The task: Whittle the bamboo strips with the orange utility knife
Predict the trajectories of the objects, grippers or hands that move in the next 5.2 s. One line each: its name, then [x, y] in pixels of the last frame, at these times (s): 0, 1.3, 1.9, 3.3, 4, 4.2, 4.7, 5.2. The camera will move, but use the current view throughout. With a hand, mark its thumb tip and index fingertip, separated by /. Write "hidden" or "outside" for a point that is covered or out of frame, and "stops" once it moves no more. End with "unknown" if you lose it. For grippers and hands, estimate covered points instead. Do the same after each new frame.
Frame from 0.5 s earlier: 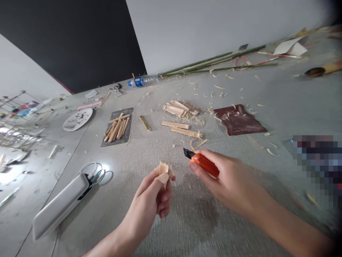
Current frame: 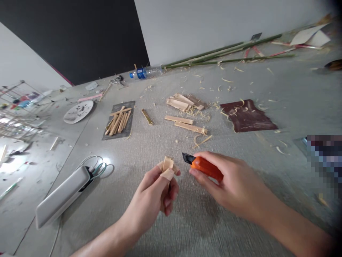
orange utility knife: [205, 167] [199, 176] [199, 176] [203, 163] [202, 172] [201, 173] [200, 176] [199, 178]
left hand: [172, 169]/[180, 175] [184, 179]/[171, 188] [180, 178]/[165, 188] [173, 171]/[165, 179] [171, 172]/[171, 167] [174, 176]/[172, 169] [179, 182]/[167, 181] [180, 180]/[167, 182]
right hand: [192, 170]/[196, 168] [190, 180]/[187, 166] [191, 180]/[190, 170] [197, 167]/[198, 158] [194, 176]/[195, 165] [193, 177]/[194, 165] [193, 181]/[194, 168] [193, 182]/[193, 169]

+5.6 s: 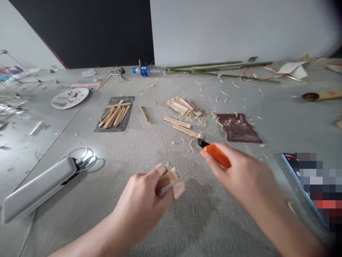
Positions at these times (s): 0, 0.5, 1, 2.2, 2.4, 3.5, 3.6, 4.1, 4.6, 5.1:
orange utility knife: [215, 153] [195, 179] [194, 181] [212, 156] [211, 156] [205, 177] [205, 177] [205, 176] [207, 171] [200, 178]
flat bamboo strip: [167, 179] [163, 173] [163, 173] [158, 171] [156, 172] [176, 179] [176, 179] [177, 180] [177, 180] [175, 185]
left hand: [177, 185]/[159, 192] [175, 182]/[157, 185] [175, 182]/[159, 186] [162, 161]/[163, 166] [163, 162]/[163, 167] [182, 187]/[177, 184] [181, 187]/[176, 183] [182, 188]/[178, 186] [183, 185]/[177, 185] [182, 191]/[179, 192]
right hand: [206, 155]/[213, 156] [188, 181]/[188, 174] [186, 184]/[186, 174] [201, 154]/[206, 158] [200, 156]/[205, 157] [183, 172]/[184, 179] [183, 174]/[185, 180] [186, 170]/[184, 177] [191, 167]/[191, 176] [188, 178]/[204, 187]

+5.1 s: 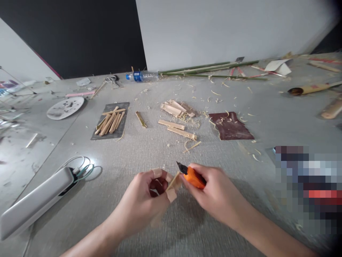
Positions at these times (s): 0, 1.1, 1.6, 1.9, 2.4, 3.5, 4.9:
orange utility knife: [194, 178] [194, 178] [197, 176] [193, 177] [193, 175] [207, 161] [209, 178]
flat bamboo strip: [171, 186] [171, 187] [170, 189] [170, 189] [170, 192] [145, 162] [170, 168]
left hand: [177, 192]/[175, 193] [178, 192]/[175, 193] [179, 187]/[174, 191] [180, 192]/[176, 193] [181, 195]/[176, 194] [147, 158]/[146, 156] [168, 177]/[161, 167]
right hand: [183, 179]/[198, 187] [185, 181]/[200, 188] [184, 175]/[200, 187] [185, 180]/[198, 186] [181, 175]/[197, 185] [197, 161]/[198, 151] [189, 164]/[197, 180]

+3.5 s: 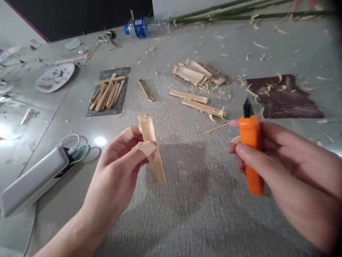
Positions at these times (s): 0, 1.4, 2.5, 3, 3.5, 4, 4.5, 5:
orange utility knife: [252, 150] [263, 181] [263, 154] [226, 179] [222, 173] [256, 142] [241, 179] [229, 176]
flat bamboo strip: [152, 148] [191, 159] [186, 153] [186, 156] [183, 157] [182, 153] [180, 163] [178, 164]
left hand: [154, 142]/[154, 140] [189, 174]/[177, 156] [184, 167]/[172, 185] [177, 171]/[175, 192] [178, 170]/[185, 170] [171, 169]/[179, 162] [175, 171]/[183, 165] [172, 175]/[181, 167]
right hand: [235, 149]/[234, 134] [228, 156]/[233, 179] [248, 151]/[241, 163] [205, 183]/[221, 192] [202, 176]/[215, 184] [239, 136]/[241, 156] [214, 179]/[236, 194] [203, 180]/[225, 194]

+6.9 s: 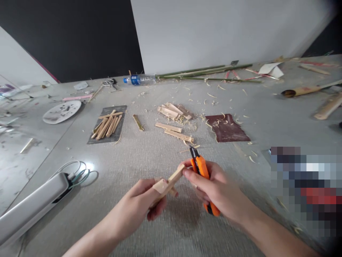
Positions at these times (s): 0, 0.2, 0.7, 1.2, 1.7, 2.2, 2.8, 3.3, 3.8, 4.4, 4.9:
orange utility knife: [204, 178] [204, 176] [193, 174] [184, 179] [188, 175] [190, 182] [183, 187] [182, 180] [193, 173] [182, 186] [180, 177]
flat bamboo strip: [170, 183] [169, 179] [154, 169] [154, 173] [155, 171] [155, 177] [160, 182] [160, 180] [159, 180] [160, 181] [157, 178]
left hand: [168, 180]/[175, 199] [169, 178]/[174, 195] [152, 160]/[154, 180] [155, 162]/[159, 179] [152, 164]/[154, 184] [151, 160]/[154, 182] [162, 169]/[159, 195] [164, 171]/[158, 195] [163, 176]/[158, 193] [162, 172]/[158, 194] [160, 167]/[157, 191]
right hand: [182, 168]/[180, 170] [184, 165]/[180, 165] [182, 174]/[187, 178] [174, 184]/[175, 177] [176, 177]/[186, 181] [177, 183]/[193, 193] [168, 191]/[185, 197] [174, 177]/[188, 182] [179, 174]/[197, 186] [170, 188]/[186, 195] [168, 178]/[182, 182]

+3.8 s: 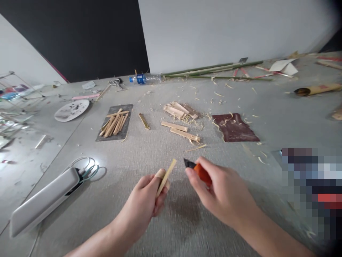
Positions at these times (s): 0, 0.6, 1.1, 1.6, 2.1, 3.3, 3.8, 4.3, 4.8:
orange utility knife: [201, 172] [190, 185] [187, 176] [204, 166] [189, 185] [219, 150] [193, 175] [190, 180] [208, 159]
flat bamboo strip: [166, 178] [167, 179] [164, 175] [163, 175] [164, 178] [165, 177] [163, 175] [165, 178] [161, 172]
left hand: [170, 174]/[166, 191] [169, 170]/[165, 191] [167, 165]/[164, 188] [163, 169]/[160, 188] [167, 167]/[163, 188] [167, 173]/[161, 192] [165, 171]/[161, 188] [165, 166]/[160, 188] [156, 163]/[152, 189]
right hand: [186, 172]/[204, 184] [177, 186]/[193, 193] [175, 176]/[189, 181] [190, 164]/[205, 176] [175, 186]/[191, 193] [205, 147]/[215, 159] [180, 174]/[190, 178] [176, 180]/[186, 183] [197, 153]/[209, 167]

